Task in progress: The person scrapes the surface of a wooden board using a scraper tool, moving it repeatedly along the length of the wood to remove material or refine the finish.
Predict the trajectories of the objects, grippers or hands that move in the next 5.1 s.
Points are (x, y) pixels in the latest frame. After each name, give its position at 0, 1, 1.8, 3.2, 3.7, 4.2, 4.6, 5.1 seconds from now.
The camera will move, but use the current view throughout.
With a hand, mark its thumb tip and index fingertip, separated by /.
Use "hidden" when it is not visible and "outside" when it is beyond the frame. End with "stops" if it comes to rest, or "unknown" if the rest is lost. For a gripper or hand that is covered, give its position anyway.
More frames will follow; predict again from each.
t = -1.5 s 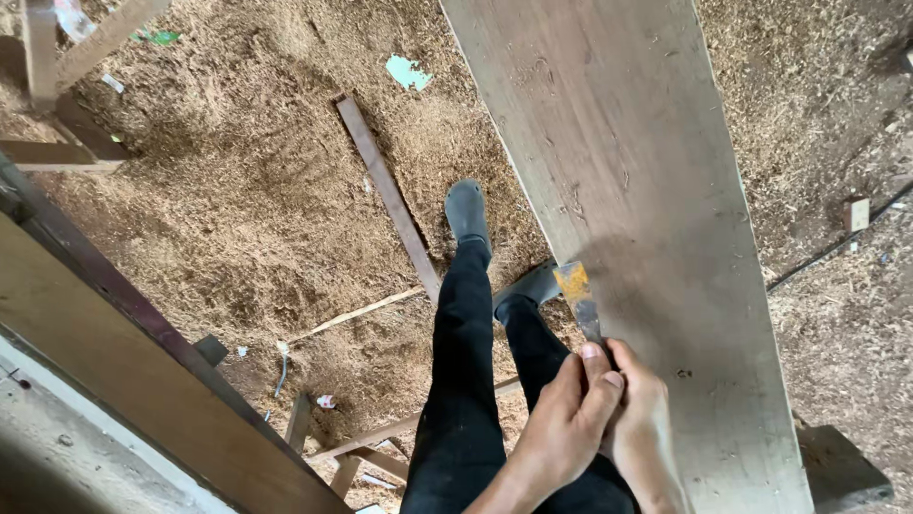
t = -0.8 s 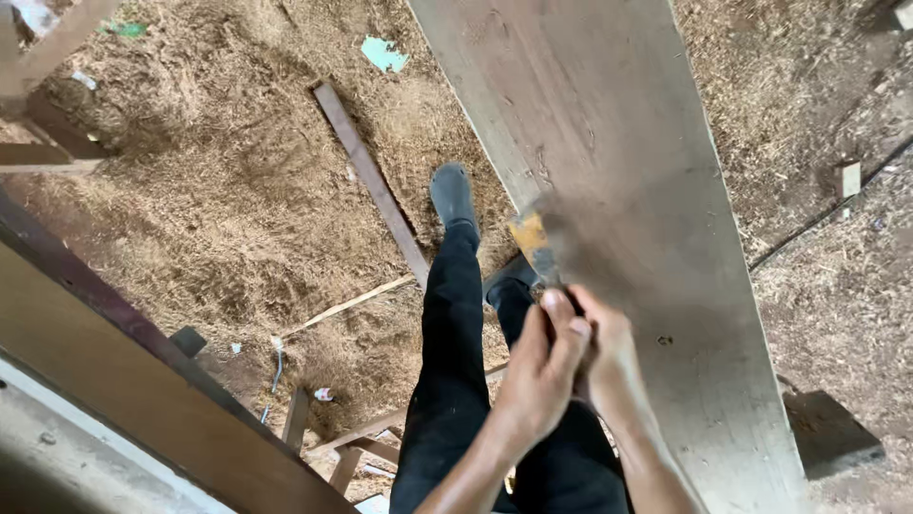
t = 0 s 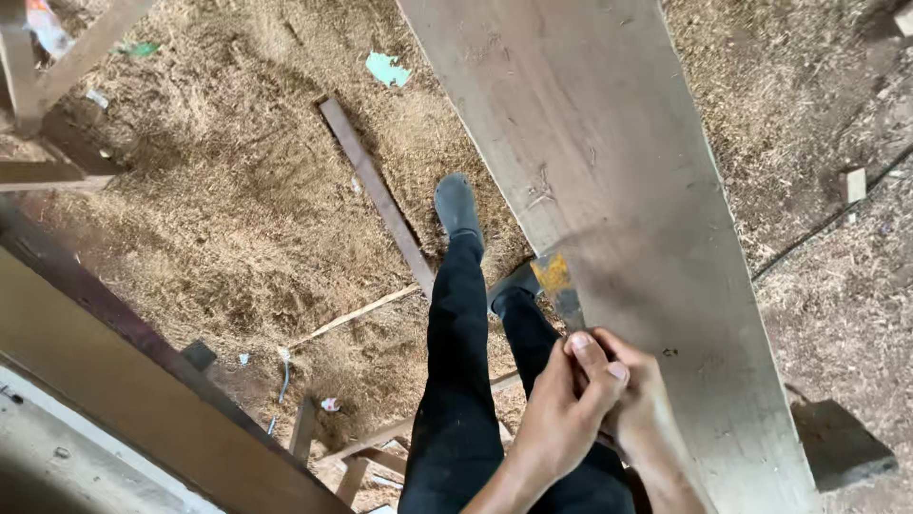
metal scraper with yellow-stained blade: (569, 313) (550, 260) (547, 263) (585, 351) (580, 337) (587, 332) (600, 360) (623, 407)
left hand: (613, 361)/(595, 350) (581, 298)/(587, 304) (567, 294)/(581, 310) (612, 379)/(620, 387) (608, 387)/(618, 399) (620, 385)/(627, 401) (633, 411)/(631, 424) (660, 467)/(652, 474)
right hand: (577, 330)/(563, 348) (560, 281)/(542, 297) (551, 285)/(540, 295) (583, 355)/(567, 365) (586, 367)/(572, 382) (592, 360)/(576, 374) (607, 388)/(596, 402) (633, 437)/(621, 444)

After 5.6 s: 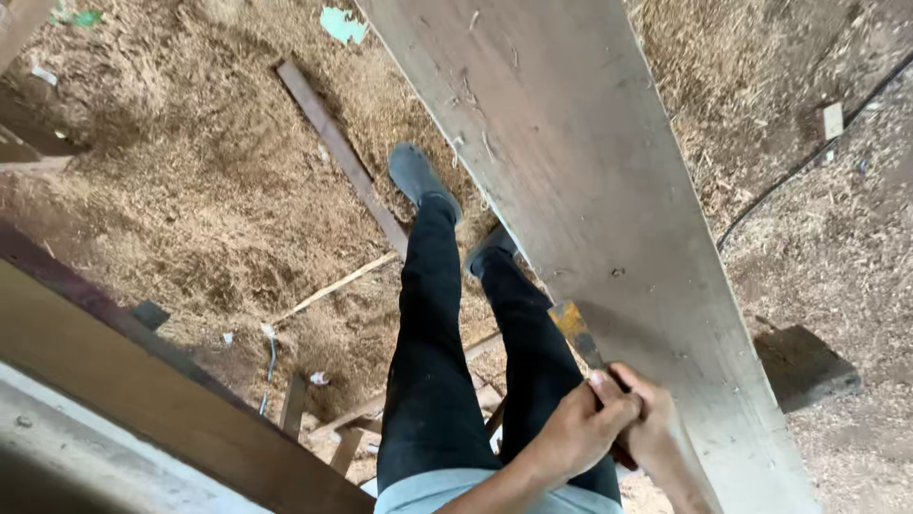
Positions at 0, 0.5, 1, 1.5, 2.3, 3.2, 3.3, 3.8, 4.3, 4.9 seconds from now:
metal scraper with yellow-stained blade: (589, 353) (545, 319) (540, 298) (518, 264) (504, 226) (446, 164) (446, 149) (437, 167) (428, 135) (427, 128)
left hand: (629, 409)/(626, 417) (574, 367)/(578, 381) (575, 345)/(573, 356) (546, 281)/(554, 306) (542, 258)/(539, 290) (478, 201)/(495, 231) (474, 194)/(490, 227) (459, 196)/(476, 231) (444, 166)/(464, 217) (447, 160)/(466, 212)
right hand: (600, 387)/(594, 399) (550, 358)/(543, 372) (549, 331)/(548, 337) (521, 280)/(526, 267) (511, 249)/(503, 279) (451, 183)/(444, 216) (441, 173)/(439, 207) (430, 176)/(429, 209) (434, 172)/(430, 201) (430, 154)/(422, 181)

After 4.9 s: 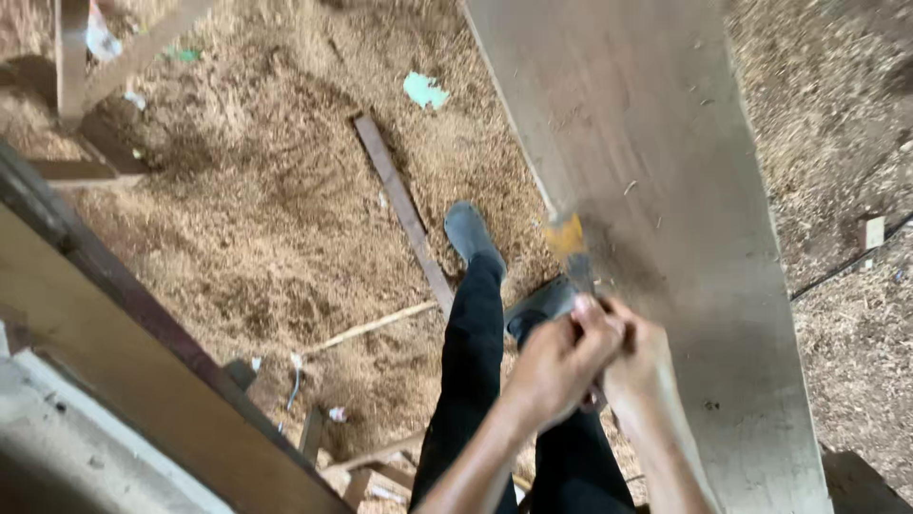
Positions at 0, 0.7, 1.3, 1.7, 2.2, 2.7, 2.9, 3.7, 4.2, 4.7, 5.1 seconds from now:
metal scraper with yellow-stained blade: (579, 274) (558, 236) (560, 242) (576, 264) (576, 255) (629, 251) (609, 243) (551, 224) (547, 201) stops
left hand: (608, 317)/(606, 353) (592, 277)/(594, 310) (593, 287)/(583, 318) (621, 307)/(603, 330) (616, 282)/(601, 312) (543, 186)/(544, 144) (549, 166)/(551, 143) (585, 273)/(560, 285) (592, 232)/(578, 248) (585, 216)/(572, 231) (574, 239)/(564, 268)
right hand: (582, 300)/(566, 317) (571, 267)/(555, 284) (569, 276)/(557, 297) (581, 296)/(571, 309) (580, 285)/(573, 313) (642, 278)/(623, 298) (619, 267)/(604, 290) (555, 258)/(549, 282) (550, 233)/(550, 257) (546, 220)/(552, 241) (543, 223)/(555, 231)

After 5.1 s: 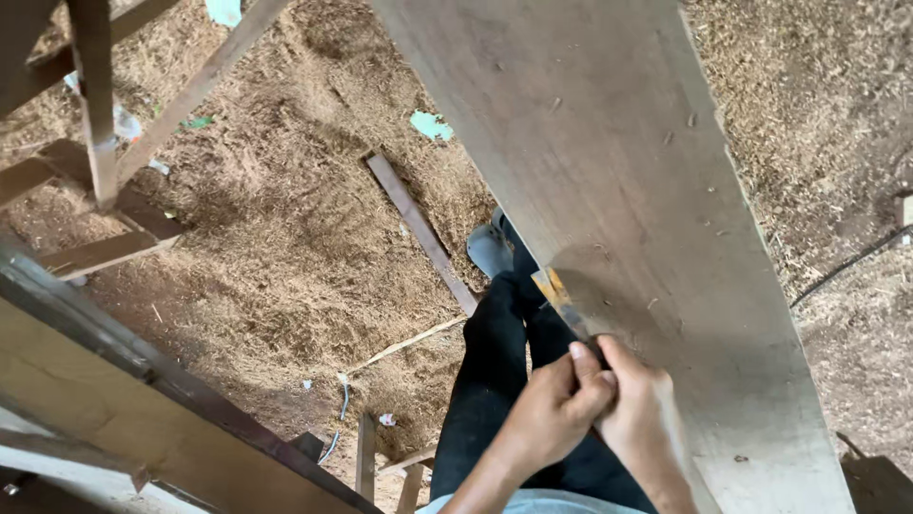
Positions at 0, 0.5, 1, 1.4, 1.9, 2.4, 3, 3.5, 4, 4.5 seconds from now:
metal scraper with yellow-stained blade: (575, 323) (637, 335) (647, 324) (611, 330) (561, 318) (571, 325) (573, 314) (581, 325) (600, 332) (638, 335)
left hand: (610, 375)/(601, 388) (553, 287)/(542, 287) (540, 278)/(533, 281) (457, 317)/(479, 276) (601, 354)/(587, 351) (601, 374)/(589, 374) (609, 367)/(602, 368) (621, 382)/(608, 386) (553, 308)/(543, 300) (539, 277)/(533, 289)
right hand: (580, 355)/(591, 354) (641, 371)/(640, 375) (651, 361)/(650, 370) (623, 358)/(628, 359) (569, 338)/(566, 354) (580, 359)/(573, 368) (587, 355)/(591, 371) (586, 361)/(598, 368) (611, 363)/(615, 359) (645, 370)/(652, 374)

